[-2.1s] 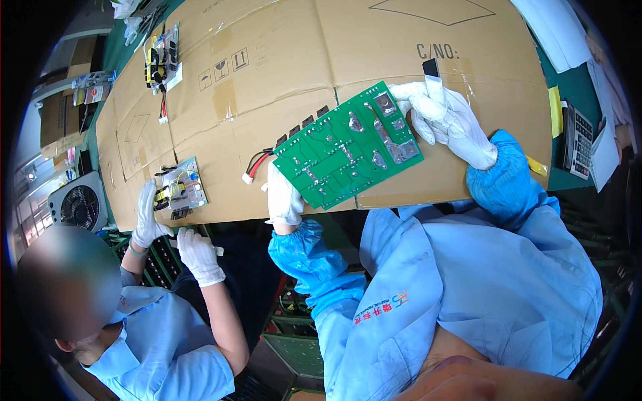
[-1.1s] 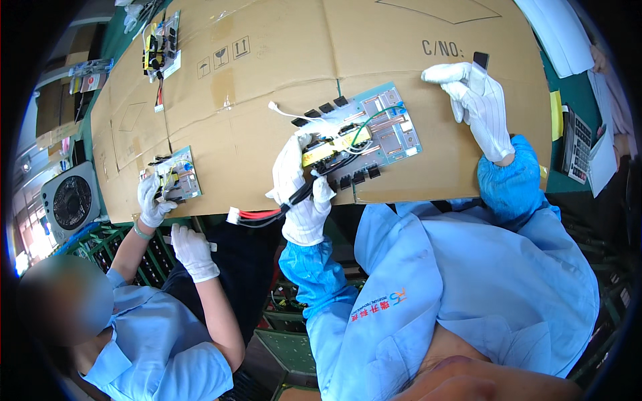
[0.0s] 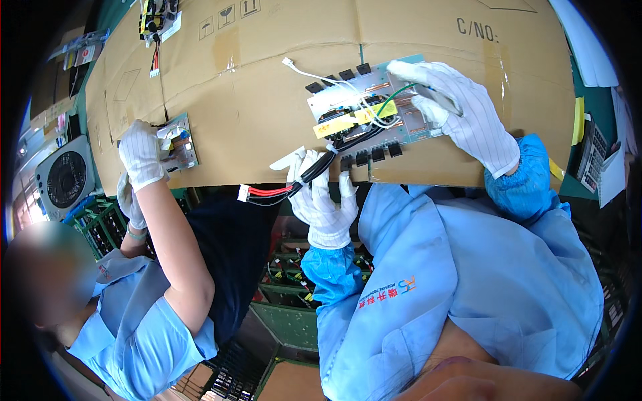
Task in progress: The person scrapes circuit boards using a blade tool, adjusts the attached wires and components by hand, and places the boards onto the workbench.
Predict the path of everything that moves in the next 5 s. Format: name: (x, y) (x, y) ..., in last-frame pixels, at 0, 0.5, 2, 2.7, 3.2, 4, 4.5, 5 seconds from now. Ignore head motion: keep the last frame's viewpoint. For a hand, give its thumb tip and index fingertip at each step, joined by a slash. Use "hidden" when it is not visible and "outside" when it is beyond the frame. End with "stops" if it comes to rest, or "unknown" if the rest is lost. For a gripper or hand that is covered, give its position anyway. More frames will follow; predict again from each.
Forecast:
green circuit board with yellow transformers and wires: (369, 112) (366, 112) (353, 102) (359, 105) (359, 105) (338, 110) (335, 107) (338, 104)
flat blade tool with black tip and white wrap: (439, 100) (385, 136) hidden (373, 221) (390, 228) (397, 171) (400, 131) (396, 127)
left hand: (343, 170)/(322, 156) (350, 160)/(303, 141) (284, 128)/(285, 84) (295, 135)/(292, 81) (291, 132)/(289, 81) (310, 178)/(265, 129) (304, 164)/(258, 135) (289, 166)/(251, 138)
right hand: (416, 107)/(400, 68) (399, 118)/(363, 94) (443, 167)/(427, 136) (372, 195)/(350, 172) (387, 201)/(363, 182) (392, 98)/(371, 76) (410, 140)/(399, 115) (409, 140)/(396, 114)

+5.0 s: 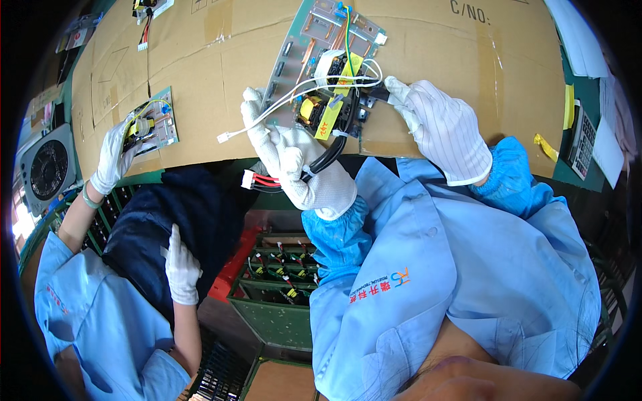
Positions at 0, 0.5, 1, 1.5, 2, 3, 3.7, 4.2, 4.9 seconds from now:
flat blade tool with black tip and white wrap: (391, 98) (388, 106) (399, 102) (400, 99) (392, 113) (388, 122) (385, 115) (382, 128) (408, 99)
left hand: (275, 137)/(235, 109) (296, 137)/(245, 107) (293, 139)/(249, 105) (294, 134)/(252, 118) (293, 144)/(251, 107) (287, 144)/(257, 103) (271, 137)/(251, 102) (281, 139)/(248, 103) (243, 189)/(234, 133)
right hand: (405, 113)/(392, 85) (406, 115)/(394, 87) (415, 111)/(402, 85) (413, 110)/(400, 85) (408, 125)/(393, 98) (405, 130)/(389, 106) (400, 123)/(385, 97) (402, 138)/(381, 112) (405, 116)/(398, 80)

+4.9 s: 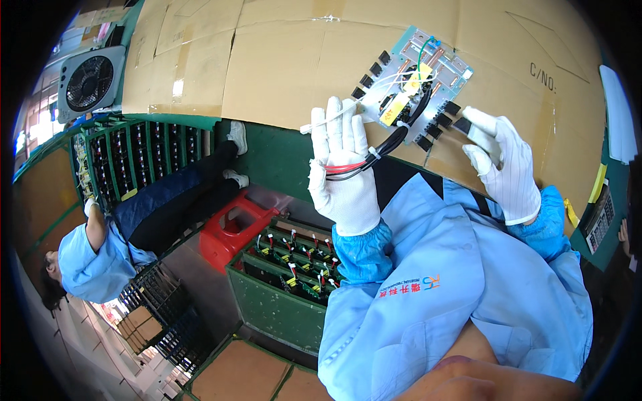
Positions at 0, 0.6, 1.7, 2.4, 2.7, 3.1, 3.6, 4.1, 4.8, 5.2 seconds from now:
green circuit board with yellow transformers and wires: (411, 88) (409, 90) (416, 99) (428, 107) (432, 98) (434, 100) (430, 102) (433, 105) (408, 95) (405, 85)
flat blade tool with black tip and white wrap: (475, 134) (455, 98) (427, 108) (455, 120) (462, 126) (487, 156) (496, 183) (471, 180) hidden hidden
left hand: (314, 161)/(314, 110) (334, 198)/(341, 153) (411, 194)/(403, 161) (364, 135)/(335, 110) (378, 105)/(359, 80) (377, 96)/(381, 83) (375, 94)/(383, 78) (384, 97)/(388, 82) (361, 89)/(348, 65) (371, 82)/(356, 53)
right hand: (469, 148)/(472, 116) (447, 94)/(431, 63) (448, 117)/(429, 78) (469, 110)/(441, 82) (476, 109)/(459, 79) (487, 128)/(473, 85) (489, 162)/(488, 136) (470, 168)/(468, 134) (624, 176)/(614, 149) (628, 213)/(624, 194)

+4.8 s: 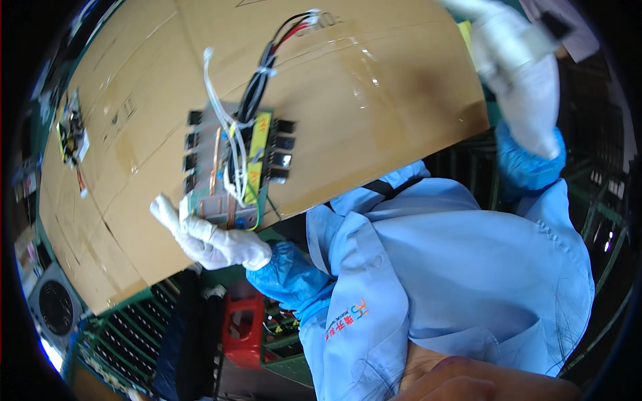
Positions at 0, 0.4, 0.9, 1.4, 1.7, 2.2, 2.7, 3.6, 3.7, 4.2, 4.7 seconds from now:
green circuit board with yellow transformers and wires: (233, 165) (229, 159) (210, 170) (235, 156) (240, 159) (240, 158) (241, 160) (240, 158) (239, 157) stops
flat blade tool with black tip and white wrap: (540, 38) (562, 81) (550, 107) (440, 125) (354, 148) (355, 120) (324, 119) (363, 78) (360, 77) (354, 87) (351, 92)
left hand: (183, 223)/(169, 203) (182, 215)/(163, 193) (179, 219)/(162, 196) (180, 212)/(163, 188) (183, 208)/(186, 183) (183, 204)/(186, 179) (185, 212)/(183, 186) (182, 204)/(185, 181) (183, 201)/(185, 179) (181, 196)/(177, 176) (182, 197)/(175, 176)
right hand: (487, 28)/(449, 10) (531, 53)/(510, 37) (534, 88)/(519, 67) (388, 119)/(370, 99) (351, 135)/(310, 117) (340, 133)/(316, 104) (340, 127)/(319, 102) (343, 98)/(328, 87) (341, 99)/(326, 89) (340, 106)/(321, 97) (338, 110)/(319, 100)

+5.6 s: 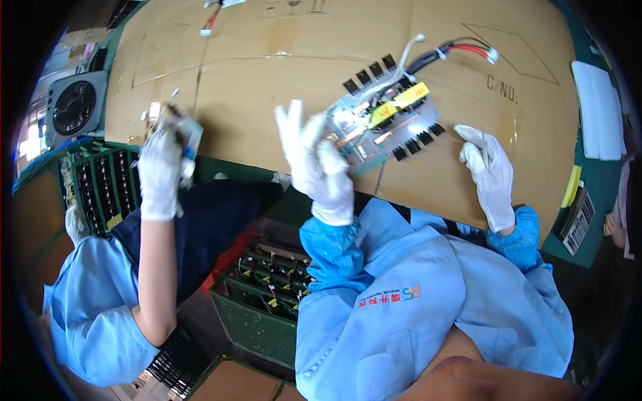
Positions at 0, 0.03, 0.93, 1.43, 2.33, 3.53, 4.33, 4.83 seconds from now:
flat blade tool with black tip and white wrap: (485, 152) (485, 152) (486, 108) stops
left hand: (321, 140)/(314, 116) (336, 142)/(332, 122) (400, 177)/(379, 179) (398, 177)/(387, 176) (395, 173)/(387, 173) (399, 179)/(391, 184) stops
right hand: (467, 151)/(461, 133) (466, 150)/(460, 133) (467, 113)/(454, 97) (467, 112)/(453, 98) (463, 112)/(449, 100) (465, 112)/(453, 105) stops

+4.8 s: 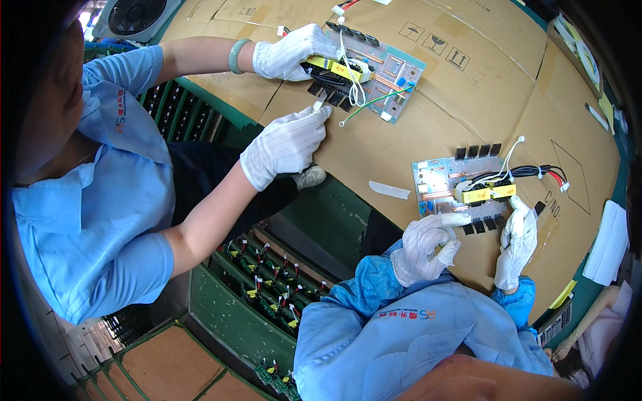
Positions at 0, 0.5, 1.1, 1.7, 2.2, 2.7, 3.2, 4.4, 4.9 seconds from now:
flat blade tool with black tip and white wrap: (534, 215) (536, 213) (535, 213) (533, 214) (533, 214) (543, 212) (538, 230) (492, 241) (545, 220)
left hand: (453, 244)/(444, 246) (454, 242)/(446, 243) (453, 242)/(445, 242) (451, 242)/(444, 242) (451, 241)/(444, 241) (364, 195)/(382, 177) (430, 234)/(434, 230) (446, 233)/(451, 228) (415, 209)/(424, 191)
right hand: (521, 212)/(512, 201) (522, 210)/(514, 197) (522, 210)/(513, 197) (520, 210)/(511, 199) (520, 210)/(512, 197) (531, 214)/(519, 198) (526, 231)/(516, 214) (465, 249)/(471, 232) (531, 216)/(523, 199)

